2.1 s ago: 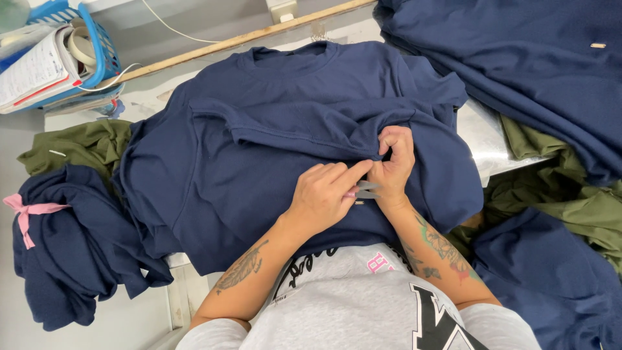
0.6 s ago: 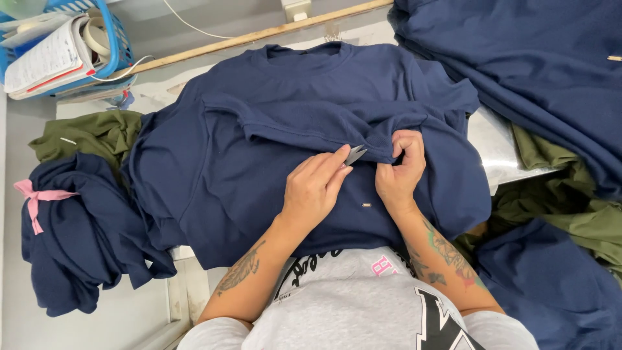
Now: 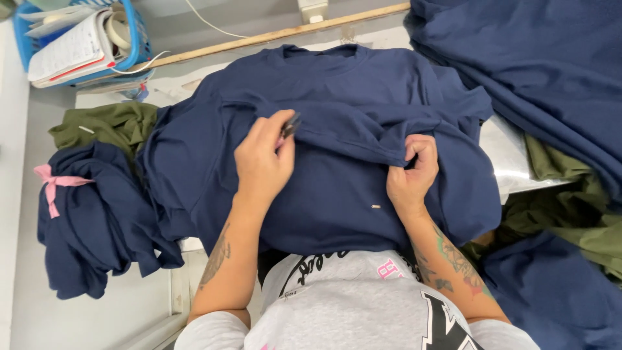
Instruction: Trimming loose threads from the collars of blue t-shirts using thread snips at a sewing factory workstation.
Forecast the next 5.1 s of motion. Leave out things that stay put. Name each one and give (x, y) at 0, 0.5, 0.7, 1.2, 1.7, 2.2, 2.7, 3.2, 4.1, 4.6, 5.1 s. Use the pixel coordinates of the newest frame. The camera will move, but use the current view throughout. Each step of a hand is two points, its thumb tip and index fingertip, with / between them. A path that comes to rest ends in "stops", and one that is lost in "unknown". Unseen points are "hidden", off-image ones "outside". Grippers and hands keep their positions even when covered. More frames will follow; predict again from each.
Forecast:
thread snips: (289, 127) (271, 89) (87, 34) (232, 133) (257, 133) (252, 149) (245, 153) (235, 151) (236, 147) (243, 140) (373, 141)
navy blue t-shirt: (316, 175) (316, 178) (312, 178) (310, 181) (310, 180) (308, 180) (315, 175) (319, 176) (320, 174) (319, 177) (323, 188)
left hand: (289, 129)/(293, 113) (284, 93)/(285, 95) (131, 31)/(108, 19) (249, 127)/(246, 109) (257, 128)/(259, 128) (250, 142)/(254, 145) (245, 142)/(250, 148) (239, 138)/(245, 145) (241, 138)/(246, 144) (244, 135)/(247, 134) (366, 150)/(376, 123)
right hand: (400, 140)/(410, 165) (403, 146)/(408, 164) (398, 149)/(405, 163) (386, 151)/(407, 162) (394, 151)/(403, 165) (398, 152)/(404, 166) (397, 146)/(411, 155) (401, 150)/(420, 144) (459, 123)/(450, 133) (411, 140)/(417, 129) (421, 133)/(420, 135)

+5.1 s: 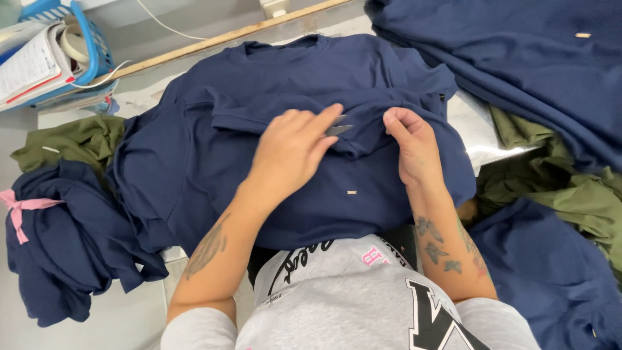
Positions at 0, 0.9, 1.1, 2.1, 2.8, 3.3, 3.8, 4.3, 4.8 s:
thread snips: (335, 126) (357, 127) (301, 103) (273, 94) (334, 123) (337, 115) (352, 128) (344, 115) (349, 125)
left hand: (331, 136)/(337, 108) (353, 134)/(353, 126) (307, 125)/(301, 95) (277, 105)/(277, 90) (333, 130)/(332, 104) (333, 128)/(336, 110) (346, 139)/(350, 122) (339, 127)/(341, 109) (352, 126)/(356, 118)
right hand: (385, 115)/(385, 117) (376, 117)/(375, 116) (358, 156)/(384, 128) (387, 114)/(373, 116) (385, 117)/(370, 121) (387, 123)/(374, 129) (388, 123)/(376, 129) (386, 123)/(373, 128) (371, 131)/(371, 119)

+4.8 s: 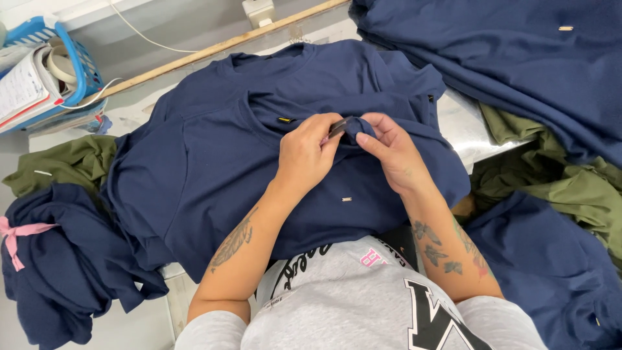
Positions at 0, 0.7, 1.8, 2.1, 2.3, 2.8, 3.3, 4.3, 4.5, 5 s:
thread snips: (336, 128) (330, 130) (258, 110) (246, 114) (242, 117) (235, 121) (279, 131) (125, 158) (153, 163) (154, 165)
navy blue t-shirt: (287, 177) (288, 178) (289, 178) (288, 178) (287, 178) (287, 178) (289, 180) (275, 182) (274, 186) (274, 189)
left hand: (339, 129)/(343, 121) (337, 132)/(340, 124) (263, 118)/(254, 101) (250, 121)/(239, 107) (247, 123)/(236, 109) (241, 128)/(228, 113) (280, 142)/(276, 126) (140, 139)/(142, 141) (163, 152)/(164, 154) (163, 152)/(168, 156)
right hand: (359, 133)/(359, 120) (363, 130)/(370, 117) (362, 139)/(369, 124) (360, 140)/(367, 125) (359, 140)/(367, 125) (358, 141)/(365, 125) (356, 145)/(364, 128) (316, 112)/(311, 107) (304, 125)/(303, 131) (305, 125)/(303, 132)

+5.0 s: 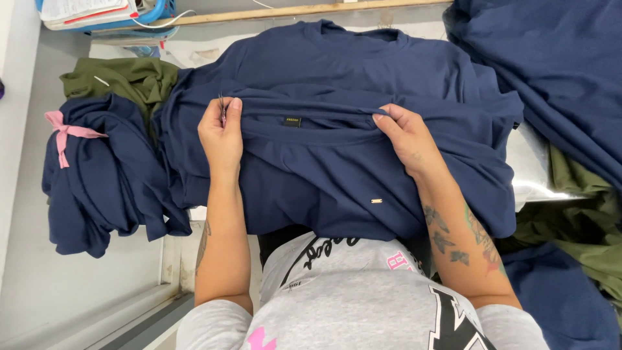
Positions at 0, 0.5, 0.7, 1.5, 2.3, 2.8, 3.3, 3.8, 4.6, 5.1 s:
thread snips: (223, 110) (221, 111) (220, 116) (205, 203) hidden hidden hidden (216, 157) (258, 114) (286, 85)
navy blue t-shirt: (316, 170) (316, 170) (315, 169) (320, 147) outside outside outside stops
navy blue t-shirt: (345, 64) (345, 64) (345, 64) (345, 64) (345, 64) (345, 64) (345, 64) (331, 123) (336, 156) (329, 159)
left hand: (235, 100)/(238, 106) (235, 99)/(239, 105) (239, 106)/(231, 98) (222, 198)/(211, 200) outside outside/(437, 2) (232, 165)/(211, 157) (223, 165)/(219, 169) (315, 111)/(304, 93) (301, 87)/(301, 90)
right hand: (380, 116)/(376, 122) (376, 117)/(368, 122) (366, 159)/(373, 128) (478, 223)/(488, 225) unknown

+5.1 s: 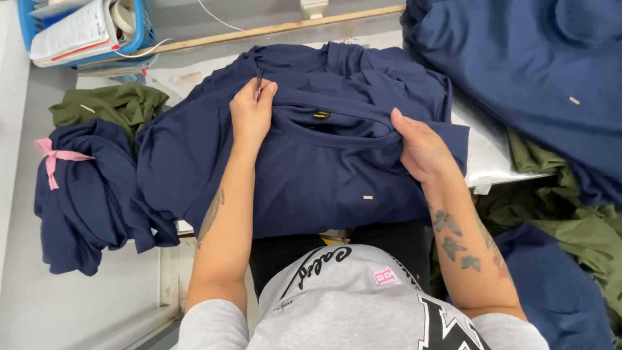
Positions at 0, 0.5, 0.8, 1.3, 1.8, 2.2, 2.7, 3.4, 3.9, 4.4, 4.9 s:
thread snips: (259, 85) (363, 139) (343, 146) (356, 149) (322, 111) (276, 97) (231, 100) (226, 109) (227, 113) (229, 133) (230, 143)
navy blue t-shirt: (316, 160) (309, 158) (308, 159) (313, 158) (322, 165) (311, 168) (290, 175) (305, 175) (307, 172) (296, 176) (265, 190)
left hand: (273, 86)/(273, 88) (370, 140)/(370, 132) (365, 158)/(364, 156) (352, 156)/(360, 137) (328, 120)/(323, 98) (279, 110)/(275, 99) (249, 104)/(249, 112) (251, 113)/(251, 112) (250, 114)/(249, 105) (250, 128)/(244, 111) (251, 140)/(243, 117)
right hand: (392, 112)/(377, 118) (394, 130)/(385, 144) (388, 129)/(387, 154) (385, 136)/(384, 159) (392, 129)/(382, 142) (382, 156)/(386, 152) (350, 174)/(367, 148) (394, 123)/(399, 114) (399, 119)/(400, 111) (380, 136)/(380, 133) (282, 155)/(282, 147)

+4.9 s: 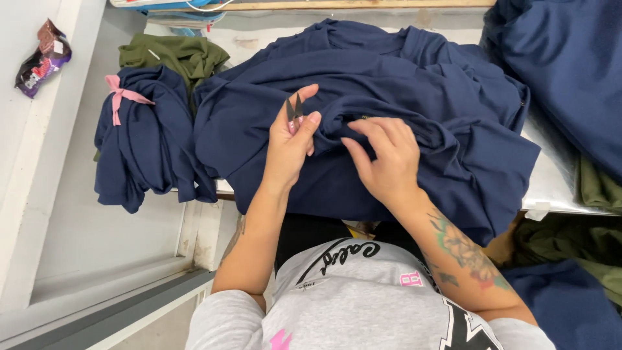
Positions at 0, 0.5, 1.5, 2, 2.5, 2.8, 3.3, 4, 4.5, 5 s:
thread snips: (294, 113) (298, 120) (292, 109) (294, 111) (341, 160) (334, 150) (323, 133) (307, 108) (320, 129) (324, 153)
navy blue t-shirt: (345, 165) (342, 164) (362, 161) (363, 160) (365, 164) (362, 166) (367, 159) (356, 154) stops
left hand: (317, 113)/(313, 89) (318, 118)/(315, 95) (305, 108)/(308, 96) (306, 108)/(311, 100) (339, 149)/(341, 142) (318, 148)/(320, 149) (312, 141)/(322, 125) (314, 104)/(312, 102) (319, 127)/(326, 116) (331, 146)/(335, 140)
right hand: (348, 135)/(351, 126) (346, 126)/(343, 126) (424, 115)/(417, 98) (426, 239)/(406, 240) (421, 175)/(421, 165) (416, 152)/(432, 134) (448, 149)/(447, 144) (379, 149)/(382, 132) (369, 172)/(358, 169) (368, 172)/(360, 168)

